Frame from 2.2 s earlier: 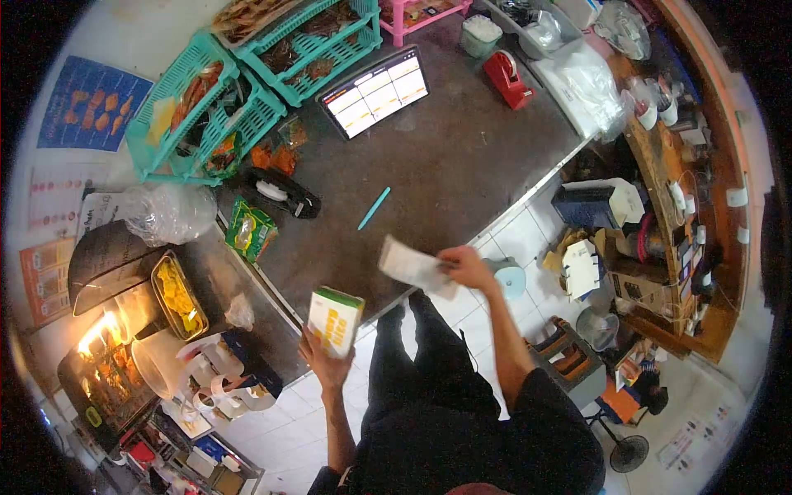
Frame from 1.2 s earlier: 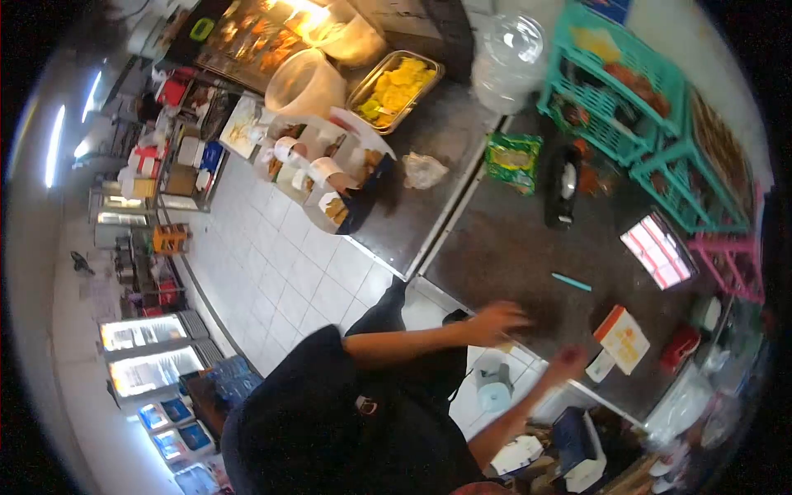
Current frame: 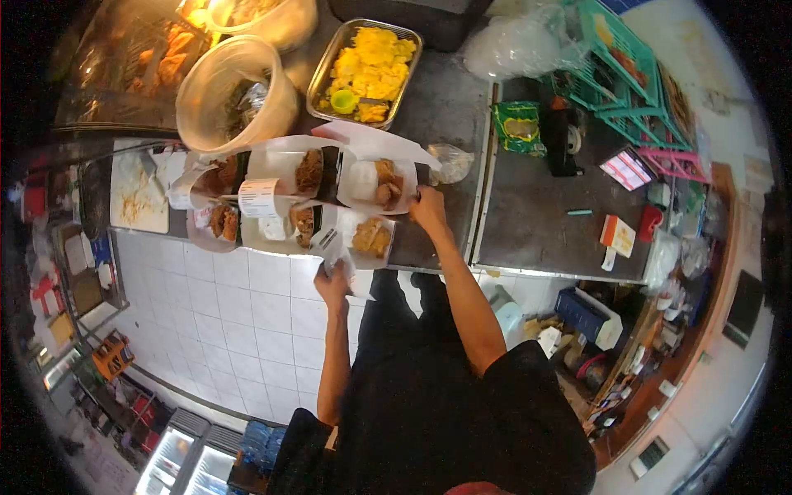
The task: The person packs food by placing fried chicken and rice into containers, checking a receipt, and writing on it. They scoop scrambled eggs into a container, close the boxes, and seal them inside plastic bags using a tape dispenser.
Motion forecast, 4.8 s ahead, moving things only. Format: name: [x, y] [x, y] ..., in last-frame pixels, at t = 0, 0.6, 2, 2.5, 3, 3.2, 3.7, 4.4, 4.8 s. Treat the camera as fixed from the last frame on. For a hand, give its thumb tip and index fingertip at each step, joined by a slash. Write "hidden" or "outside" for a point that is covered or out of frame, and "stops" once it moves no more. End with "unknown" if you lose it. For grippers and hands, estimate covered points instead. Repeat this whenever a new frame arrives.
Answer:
teal pen: [579, 212] [582, 213] [230, 105] [224, 66] [396, 292] [453, 290] [462, 259] [353, 111] [333, 109]
long paper receipt: [334, 254] [447, 283] [198, 306] [184, 298] [324, 291] [354, 281] [438, 180] [224, 281] [209, 259]
orange Mang Katsu meal box: [377, 181] [457, 168] stops
lime green scoop: [344, 101] [344, 101] [344, 101] [344, 101] [344, 101] [344, 101] [344, 101] [339, 95] [340, 76]
clear packet of green flakes: hidden hidden hidden [236, 99] [351, 320] [417, 292] hidden hidden hidden
clear packet of green flakes: hidden hidden hidden [259, 97] [354, 316] [374, 284] [417, 217] [457, 154] [457, 154]
left hand: [341, 261]/[338, 259] [441, 279]/[442, 275] [170, 300]/[174, 276] [161, 292]/[169, 275] [308, 286]/[327, 294] [339, 270]/[351, 275] [455, 157]/[444, 155] [208, 277]/[227, 266] [194, 257]/[214, 251]
right hand: [411, 197]/[415, 194] [580, 213]/[590, 220] [227, 99]/[226, 94] [205, 87]/[209, 83] [339, 306]/[351, 293] [433, 287]/[439, 276] [452, 264]/[461, 254] [362, 107]/[361, 103] [345, 99]/[346, 100]

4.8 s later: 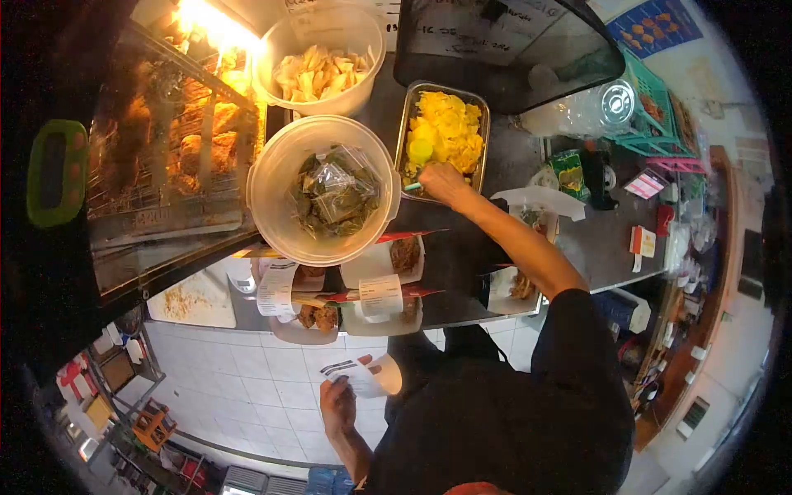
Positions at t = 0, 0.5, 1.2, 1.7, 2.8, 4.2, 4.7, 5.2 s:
teal pen: [415, 186] [430, 169] [422, 191] [410, 190] [499, 329] [456, 222] [463, 211] [472, 199]
long paper receipt: [361, 376] [360, 371] [396, 369] [387, 386] [460, 333] [475, 263] [472, 243] [468, 238]
lime green scoop: [421, 151] [401, 176] [445, 161] [405, 180] [511, 302] [448, 195] stops
left hand: [346, 380]/[361, 366] [342, 377]/[350, 356] [382, 375]/[380, 352] [371, 391]/[380, 374] [451, 335]/[456, 323] [466, 265]/[471, 258] [460, 231]/[461, 234] [463, 234]/[467, 229]
right hand: [433, 177]/[433, 178] [419, 184]/[418, 191] [436, 186]/[434, 187] [417, 195]/[421, 195] [509, 332]/[512, 314] [470, 216]/[473, 212] [470, 219]/[473, 211] [477, 208]/[478, 208]

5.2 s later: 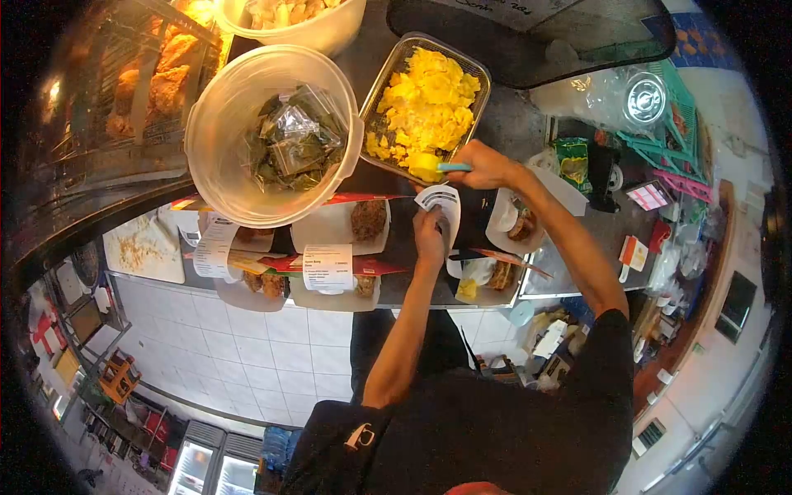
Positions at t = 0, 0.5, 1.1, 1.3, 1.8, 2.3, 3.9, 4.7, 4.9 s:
teal pen: [454, 167] [449, 162] [617, 230] [559, 251] [519, 210] [447, 373] hidden hidden [668, 281]
long paper receipt: [443, 213] [446, 212] [429, 280] [411, 273] [407, 287] [357, 296] [527, 339] [546, 384] [537, 393]
lime green scoop: [426, 165] [420, 162] [544, 208] [531, 233] [473, 180] [425, 159] stops
brown sauce sachet: hidden hidden hidden hidden hidden hidden hidden [663, 177] [590, 273]
left hand: [437, 207]/[444, 203] [440, 207]/[447, 200] [409, 291]/[417, 279] [396, 285]/[400, 271] [388, 296]/[394, 281] [306, 276]/[326, 243] [539, 346]/[510, 331] [542, 393]/[517, 370] [531, 402]/[504, 379]
right hand: [459, 180]/[460, 179] [443, 181]/[453, 180] [575, 235]/[571, 228] [540, 256]/[542, 255] [495, 209]/[496, 215] [396, 340]/[401, 323] [673, 146]/[679, 146] [675, 195]/[674, 185] [639, 285]/[635, 272]

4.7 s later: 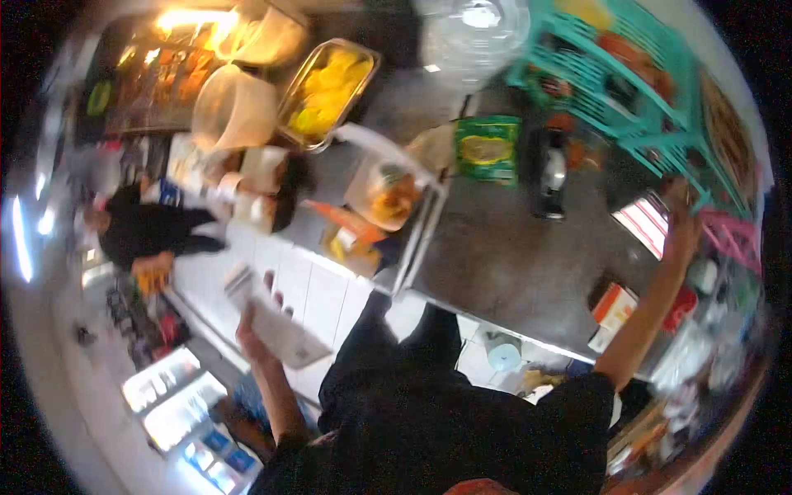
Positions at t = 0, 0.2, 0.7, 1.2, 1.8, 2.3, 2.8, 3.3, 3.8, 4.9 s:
teal pen: hidden [498, 275] [365, 258] [402, 343] [515, 311] [482, 294] [518, 278] [531, 218] stops
long paper receipt: [275, 319] [262, 318] [239, 289] [378, 293] [492, 268] stops
brown sauce sachet: [676, 196] [480, 284] [375, 242] [367, 162] stops
left hand: [246, 305]/[254, 279] [237, 306]/[244, 280] [221, 279]/[234, 258] [361, 281]/[390, 276] [472, 276]/[482, 249] [472, 278]/[483, 248] [467, 284]/[476, 252] [322, 240]/[327, 236] [309, 231]/[309, 220] [329, 243]/[324, 217]
right hand: [669, 207]/[671, 191] [462, 290]/[465, 269] [324, 244]/[332, 240] [377, 325]/[386, 322] [514, 299]/[512, 296] [483, 280]/[487, 276] [497, 271]/[500, 270] [373, 260]/[392, 253] [391, 265]/[389, 252] [367, 254]/[380, 240]

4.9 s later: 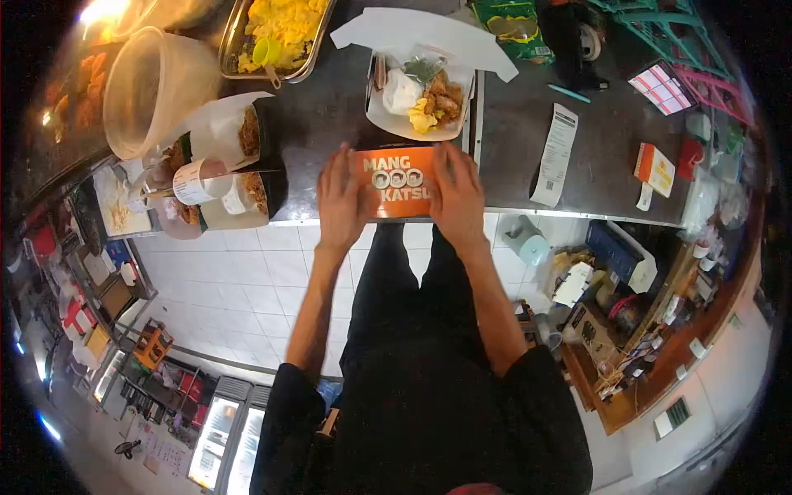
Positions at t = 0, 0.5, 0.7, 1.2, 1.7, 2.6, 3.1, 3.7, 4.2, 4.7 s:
long paper receipt: [556, 155] [556, 155] [556, 155] [556, 155] [556, 155] [556, 155] [575, 150] [593, 182] [589, 188] [589, 188]
orange Mang Katsu meal box: [396, 182] [396, 190] [396, 190] [408, 180] [410, 174] [409, 168] [438, 199] [605, 150] stops
orange Mang Katsu meal box: [418, 94] [418, 94] [418, 94] [418, 94] [418, 94] [418, 94] [418, 94] [418, 94] [412, 114] [430, 145]
left hand: [373, 189]/[352, 157] [364, 219]/[375, 172] [371, 221]/[379, 190] [401, 212]/[408, 192] [407, 209]/[412, 186] [412, 208]/[411, 185] [431, 232]/[428, 184] [592, 180]/[603, 141] [369, 134]/[361, 127] [340, 115]/[319, 95]
right hand: [433, 180]/[445, 157] [431, 219]/[417, 184] [432, 223]/[421, 205] [615, 84]/[622, 84] [607, 95]/[602, 99] [428, 201]/[433, 196] [553, 186]/[573, 172] [591, 196]/[605, 185] [458, 127]/[467, 110] [513, 123]/[532, 99]

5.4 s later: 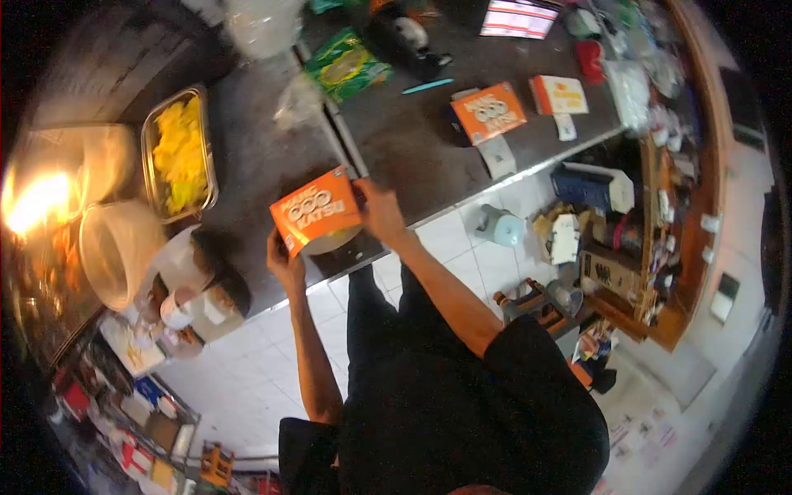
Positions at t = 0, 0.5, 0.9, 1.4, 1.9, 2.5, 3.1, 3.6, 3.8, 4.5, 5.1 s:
orange Mang Katsu meal box: [317, 213] [318, 212] [318, 206] [317, 209] [322, 213] [311, 217] [317, 212] [316, 205] [313, 197] [304, 182] [297, 176]
left hand: [291, 235]/[280, 225] [287, 228]/[293, 231] [289, 217]/[288, 223] [306, 236]/[298, 202] [323, 248]/[309, 212] [296, 250]/[296, 206] [317, 250]/[306, 224] [321, 238]/[321, 218] [320, 229]/[320, 208] [318, 211]/[312, 192] [315, 204]/[305, 183]
right hand: [354, 207]/[357, 186] [346, 195]/[354, 195] [332, 188]/[336, 180] [324, 180]/[322, 163] [337, 195]/[346, 187] [351, 229]/[317, 196] [361, 228]/[338, 216] [403, 138]/[401, 129] [434, 45]/[450, 44] [451, 71]/[457, 74] [315, 190]/[323, 192]

